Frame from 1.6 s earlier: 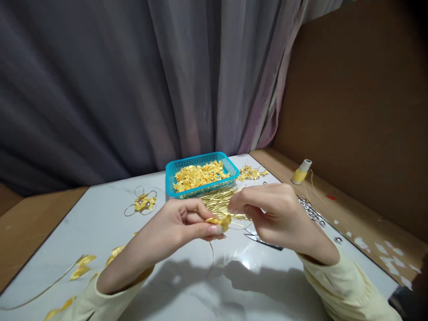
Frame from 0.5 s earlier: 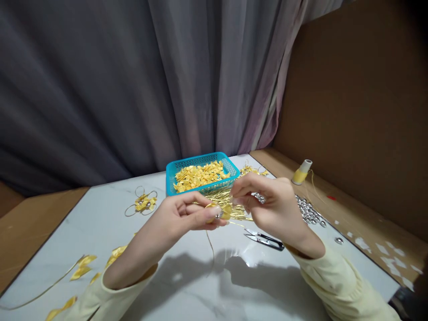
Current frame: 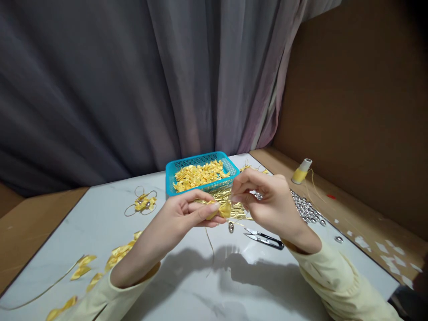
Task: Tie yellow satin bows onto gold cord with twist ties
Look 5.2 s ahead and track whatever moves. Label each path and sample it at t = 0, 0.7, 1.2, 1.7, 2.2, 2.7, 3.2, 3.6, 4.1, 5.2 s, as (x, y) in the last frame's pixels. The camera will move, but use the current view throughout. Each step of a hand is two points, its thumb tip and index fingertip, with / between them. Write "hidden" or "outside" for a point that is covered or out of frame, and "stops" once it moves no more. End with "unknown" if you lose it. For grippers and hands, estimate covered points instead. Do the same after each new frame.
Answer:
yellow satin bow on gold cord: (221, 210) (216, 207) (214, 212) (214, 212) (215, 212) (216, 202) (217, 209) (217, 216) (214, 209) (224, 217)
small silver bell bead: (231, 227) (219, 222) (217, 226) (215, 222) (215, 225) (227, 217) (229, 223) (225, 228) (240, 206) (228, 213)
threaded sewing needle: (227, 200) (224, 199) (221, 203) (221, 205) (221, 208) (223, 196) (222, 202) (222, 204) (243, 180) (263, 125)
left hand: (221, 204)/(219, 207) (212, 200)/(209, 207) (213, 203)/(209, 211) (212, 203)/(211, 211) (211, 204)/(211, 212) (214, 200)/(214, 204) (218, 206)/(204, 224) (217, 205)/(208, 226) (212, 198)/(205, 219) (206, 225)/(225, 217)
right hand: (248, 198)/(238, 199) (233, 197)/(242, 194) (234, 205)/(245, 210) (235, 217)/(247, 227) (233, 222)/(244, 233) (234, 199)/(250, 199) (230, 203)/(247, 196) (232, 205)/(251, 206) (246, 177)/(276, 181) (290, 120)/(338, 132)

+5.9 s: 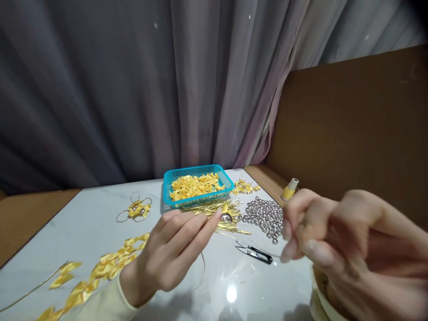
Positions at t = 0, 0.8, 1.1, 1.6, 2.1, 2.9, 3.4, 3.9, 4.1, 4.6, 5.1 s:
yellow satin bow on gold cord: (223, 218) (225, 215) (226, 213) (227, 219) (224, 219) (228, 237) (234, 237) (237, 238) (239, 240) (240, 242) (239, 248)
small silver bell bead: (227, 218) (228, 227) (226, 224) (227, 226) hidden hidden hidden (228, 240) (230, 244) (230, 247) (230, 252)
threaded sewing needle: (284, 258) (227, 169) (221, 162) (216, 153) (216, 151) (251, 215) (241, 220) (242, 215) (244, 213) (245, 230) (243, 234)
left hand: (195, 231)/(217, 220) (221, 217)/(228, 218) (220, 214)/(228, 222) (223, 215)/(234, 219) (231, 227)/(229, 223) (234, 248)/(227, 244) (238, 239)/(237, 242) (233, 225)/(236, 240) (235, 226)/(239, 243) (235, 232)/(238, 247) (235, 234)/(237, 252)
right hand: (309, 241)/(368, 280) (236, 171)/(263, 174) (234, 157)/(259, 163) (228, 150)/(251, 155) (227, 148)/(248, 156) (265, 215)/(279, 222) (260, 219)/(269, 226) (257, 214)/(267, 218) (255, 212)/(269, 217) (269, 230)/(270, 232) (268, 230)/(269, 233)

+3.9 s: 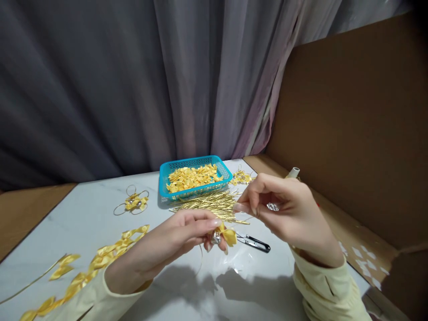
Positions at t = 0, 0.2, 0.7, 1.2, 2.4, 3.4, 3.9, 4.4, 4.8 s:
yellow satin bow on gold cord: (226, 235) (229, 236) (230, 239) (229, 245) (231, 263) (222, 250) (220, 249) (222, 261) (222, 246)
small silver bell bead: (217, 237) (219, 241) (219, 245) (219, 250) (218, 266) (214, 256) (213, 257) (214, 267) (215, 252)
threaded sewing needle: (231, 210) (233, 209) (235, 226) (234, 231) (230, 240) (216, 227) (211, 223) (210, 239) (216, 223)
left hand: (223, 221)/(226, 237) (225, 222)/(230, 240) (225, 228)/(229, 244) (225, 231)/(227, 248) (227, 244)/(219, 269) (217, 229)/(201, 263) (216, 232)/(201, 262) (219, 240)/(201, 276) (218, 227)/(201, 261)
right hand: (248, 209)/(259, 214) (246, 207)/(261, 213) (262, 226)/(262, 229) (261, 225)/(260, 230) (246, 231)/(247, 225) (217, 226)/(221, 210) (208, 222)/(224, 226) (206, 241)/(226, 241) (214, 225)/(230, 226)

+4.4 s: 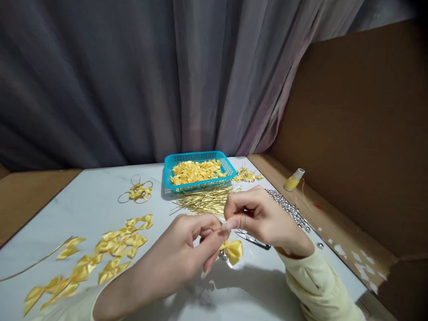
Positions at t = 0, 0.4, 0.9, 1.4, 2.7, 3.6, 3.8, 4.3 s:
yellow satin bow on gold cord: (231, 250) (232, 235) (231, 221) (231, 218) (232, 227) (229, 223) (229, 224) (230, 229)
small silver bell bead: (223, 255) (226, 241) (224, 225) (230, 229) (234, 239) (232, 235) (233, 235) (232, 241)
threaded sewing needle: (221, 228) (227, 213) (227, 203) (226, 201) (227, 203) (232, 194) (232, 194) (229, 204)
left hand: (229, 230)/(210, 263) (229, 217)/(212, 249) (223, 212)/(227, 221) (220, 210)/(226, 216) (223, 218)/(218, 241) stops
right hand: (217, 229)/(237, 231) (226, 214)/(241, 217) (227, 202)/(241, 209) (231, 200)/(237, 210) (224, 198)/(238, 212) (232, 188)/(242, 206) (231, 189)/(241, 206) (227, 195)/(238, 210)

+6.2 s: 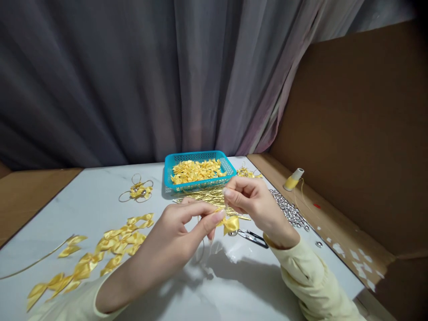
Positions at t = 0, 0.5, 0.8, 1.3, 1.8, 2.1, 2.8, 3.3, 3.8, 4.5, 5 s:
yellow satin bow on gold cord: (229, 224) (228, 223) (228, 223) (226, 217) (219, 196) (215, 190) (213, 195) (208, 183) (215, 190) (216, 192) (217, 194)
small silver bell bead: (232, 232) (229, 234) (229, 234) (226, 231) (225, 209) (225, 210) (225, 214) (216, 215) (206, 226) (210, 222) (215, 226)
threaded sewing needle: (224, 201) (222, 202) (222, 202) (219, 199) hidden hidden hidden hidden (200, 210) (205, 206) (204, 210)
left hand: (221, 215)/(210, 242) (221, 213)/(212, 239) (221, 213)/(213, 238) (218, 207)/(208, 234) (211, 196)/(213, 202) (206, 193)/(209, 197) (209, 196)/(212, 202) (199, 185)/(201, 188) (200, 190)/(206, 191) (204, 192)/(209, 193) (205, 194)/(210, 196)
right hand: (222, 191)/(233, 205) (221, 195)/(233, 207) (219, 197)/(233, 209) (219, 200)/(229, 210) (238, 185)/(229, 172) (232, 185)/(225, 172) (222, 201)/(211, 195) (224, 196)/(217, 189) (207, 208)/(201, 208) (207, 206)/(205, 205) (204, 210)/(206, 207)

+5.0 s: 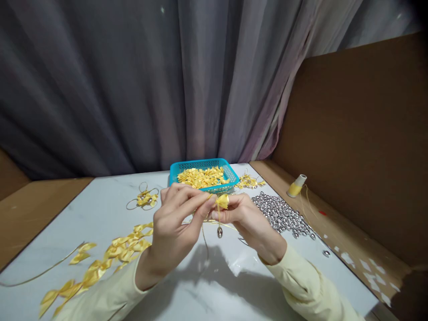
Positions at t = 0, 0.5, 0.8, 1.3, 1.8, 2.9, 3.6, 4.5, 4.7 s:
yellow satin bow on gold cord: (221, 202) (221, 201) (208, 189) (208, 191) (212, 187) (214, 195) (223, 208) (218, 201) (219, 195)
small silver bell bead: (219, 232) (217, 225) (202, 205) (204, 190) (209, 188) (219, 197) (226, 215) (220, 205) (218, 202)
left hand: (210, 201)/(215, 203) (209, 200)/(214, 202) (196, 192)/(201, 195) (195, 194)/(200, 197) (202, 191)/(205, 193) (212, 197)/(213, 203) (211, 211)/(225, 210) (221, 208)/(225, 204) (224, 208)/(225, 206)
right hand: (209, 217)/(211, 213) (211, 218)/(218, 216) (207, 216)/(211, 215) (212, 215)/(213, 216) (222, 212)/(215, 197) (244, 206)/(241, 200) (226, 215)/(240, 217) (227, 213)/(232, 223) (229, 206)/(231, 219)

